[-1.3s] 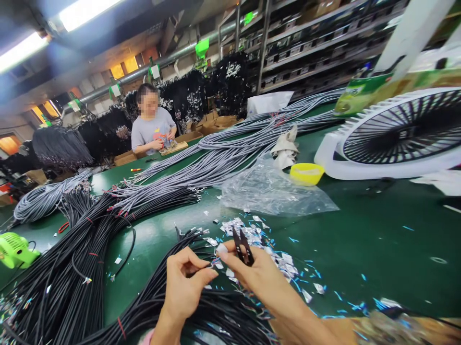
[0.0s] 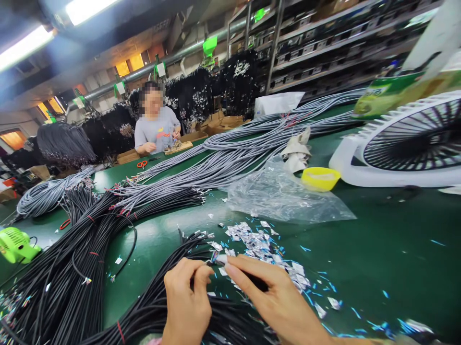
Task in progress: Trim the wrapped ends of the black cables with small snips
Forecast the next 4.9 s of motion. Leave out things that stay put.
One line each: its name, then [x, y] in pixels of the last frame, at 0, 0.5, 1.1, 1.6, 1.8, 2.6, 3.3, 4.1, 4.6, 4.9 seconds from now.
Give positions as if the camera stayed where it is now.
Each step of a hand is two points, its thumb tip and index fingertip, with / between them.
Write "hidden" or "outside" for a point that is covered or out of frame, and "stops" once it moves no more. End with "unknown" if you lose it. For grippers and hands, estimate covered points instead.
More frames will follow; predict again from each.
small black snips: [256, 282] [256, 270] [256, 261] [256, 262] [253, 260] [258, 269] [251, 266] [253, 267] [253, 264] [253, 263]
black cable: [204, 265] [208, 276] [211, 278] [208, 276] [212, 278] [213, 282] [210, 276] [213, 281] stops
left hand: [203, 262]/[213, 278] [215, 268]/[219, 281] [218, 271]/[223, 286] [214, 267]/[218, 284] [217, 271]/[223, 287] [222, 275]/[221, 289] [222, 273]/[224, 288] [222, 274]/[224, 290] [221, 274]/[222, 292] [217, 273]/[222, 292]
right hand: [225, 261]/[212, 267] [222, 264]/[233, 277] [225, 259]/[230, 266] [223, 257]/[233, 264] [219, 262]/[231, 269] [239, 251]/[249, 264] [223, 265]/[235, 275] [224, 257]/[239, 273] unknown

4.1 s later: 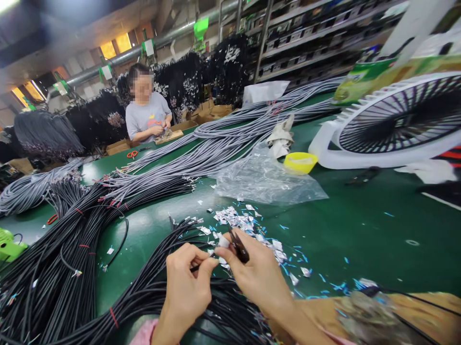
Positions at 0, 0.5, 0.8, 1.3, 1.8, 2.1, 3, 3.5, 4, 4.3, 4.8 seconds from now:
small black snips: [238, 247] [239, 245] [239, 244] [262, 235] [235, 248] [235, 249] [227, 256] [234, 261] [228, 262] [261, 247] [248, 256]
black cable: [202, 264] [199, 262] [200, 263] [197, 259] [202, 261] [203, 261] [201, 259] [199, 260] [200, 262] [195, 258] [193, 251]
left hand: [210, 256]/[212, 271] [209, 256]/[210, 273] [206, 256]/[210, 273] [210, 255]/[205, 268] [211, 255]/[210, 270] [214, 255]/[209, 271] [205, 254]/[208, 269] [205, 255]/[207, 271] [208, 252]/[212, 275] [207, 248]/[206, 269] [197, 241]/[203, 264]

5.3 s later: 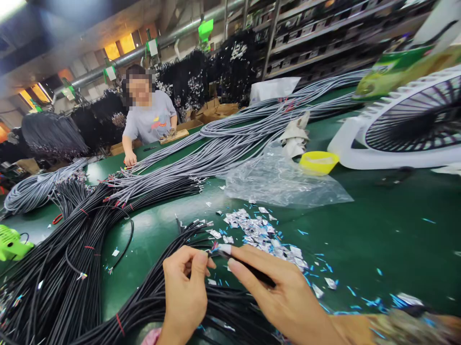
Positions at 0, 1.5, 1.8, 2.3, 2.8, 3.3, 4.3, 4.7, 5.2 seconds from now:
small black snips: [256, 273] [267, 270] [265, 271] [261, 274] [264, 275] [264, 275] [263, 266] [242, 261] [293, 250]
black cable: [204, 256] [207, 268] [217, 272] [204, 265] [206, 266] [205, 265] [214, 269] [211, 262] [212, 269]
left hand: [207, 247]/[215, 273] [216, 259]/[224, 266] [223, 266]/[233, 275] [209, 258]/[218, 266] [210, 260]/[219, 267] [210, 260]/[219, 268] [223, 262]/[228, 277] [215, 258]/[223, 268] [220, 260]/[227, 278]
right hand: [230, 254]/[215, 257] [237, 254]/[233, 258] [240, 253]/[237, 265] [239, 256]/[227, 258] [235, 257]/[224, 261] [235, 254]/[225, 266] [229, 253]/[236, 261] [226, 252]/[238, 269] [255, 240]/[260, 253]

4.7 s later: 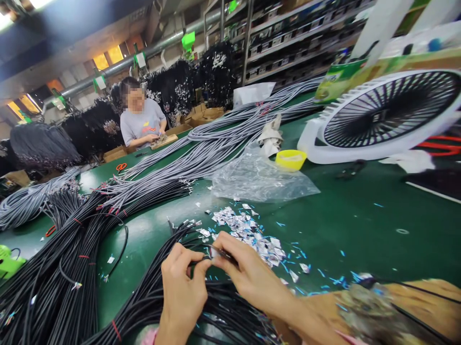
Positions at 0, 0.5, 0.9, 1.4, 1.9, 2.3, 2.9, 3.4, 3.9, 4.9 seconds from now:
small black snips: [226, 256] [266, 241] [247, 253] [246, 262] [245, 252] [245, 264] [245, 243] [228, 255] [235, 260] [237, 244]
black cable: [200, 260] [200, 265] [196, 263] [196, 264] [197, 261] [183, 244] hidden hidden hidden hidden
black cable: hidden hidden hidden hidden hidden hidden [199, 243] [189, 249] [192, 254] [201, 258]
left hand: [203, 255]/[211, 264] [207, 257]/[214, 273] [205, 258]/[206, 264] [208, 261]/[209, 266] [209, 259]/[207, 267] [193, 243]/[196, 254] [199, 248]/[206, 231] [192, 246]/[196, 251] [194, 251]/[202, 253] [201, 253]/[210, 261]
right hand: [211, 248]/[224, 263] [236, 235]/[240, 246] [218, 245]/[225, 261] [219, 252]/[221, 267] [213, 253]/[202, 243] [222, 251]/[204, 245] [227, 234]/[211, 232] [209, 246]/[197, 237] [209, 247]/[198, 251] [216, 247]/[216, 257]

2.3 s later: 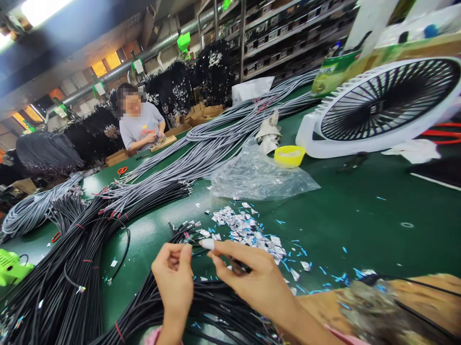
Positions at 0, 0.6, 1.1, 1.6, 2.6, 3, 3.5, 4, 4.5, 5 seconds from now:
small black snips: [240, 265] [240, 244] [225, 256] [231, 261] [233, 245] [234, 273] [236, 255] [230, 242] [235, 261] [236, 266]
black cable: hidden [198, 245] [187, 251] [190, 256] [199, 260] [202, 269] [198, 257] [197, 266] [191, 257] [191, 260]
left hand: [190, 245]/[194, 256] [198, 250]/[204, 233] [190, 249]/[194, 253] [191, 253]/[199, 255] [199, 255]/[207, 263] [210, 256]/[206, 287] [207, 253]/[211, 267] [206, 261]/[209, 270] [196, 254]/[202, 252] [195, 259]/[202, 257]
right hand: [217, 252]/[201, 247] [222, 235]/[208, 233] [205, 248]/[195, 239] [205, 248]/[195, 253] [213, 249]/[214, 258] [222, 258]/[211, 269] [208, 241]/[211, 258] [204, 246]/[215, 258] [205, 254]/[207, 263] [209, 252]/[196, 259]

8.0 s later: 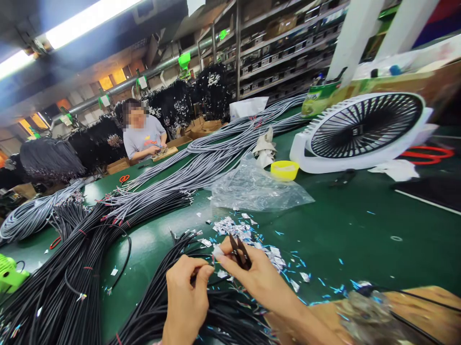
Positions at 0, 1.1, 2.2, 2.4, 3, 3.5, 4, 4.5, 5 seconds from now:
small black snips: [240, 253] [237, 271] [239, 274] [239, 275] [241, 273] [240, 273] [239, 279] [240, 266] [229, 255]
black cable: [203, 268] [194, 257] [198, 268] [199, 269] [203, 268] [201, 269] [198, 273] [204, 276] [202, 274]
left hand: [206, 262]/[212, 272] [200, 262]/[200, 253] [198, 266]/[210, 263] [198, 266]/[209, 263] [198, 266]/[207, 258] [198, 267]/[206, 265] [199, 261]/[204, 289] [210, 267]/[211, 288] [214, 271]/[218, 278]
right hand: [210, 253]/[221, 262] [209, 257]/[205, 273] [211, 265]/[203, 273] [211, 265]/[202, 271] [212, 264]/[203, 266] [213, 263]/[203, 268] [212, 267]/[202, 274] [208, 267]/[221, 278] [213, 264]/[217, 268]

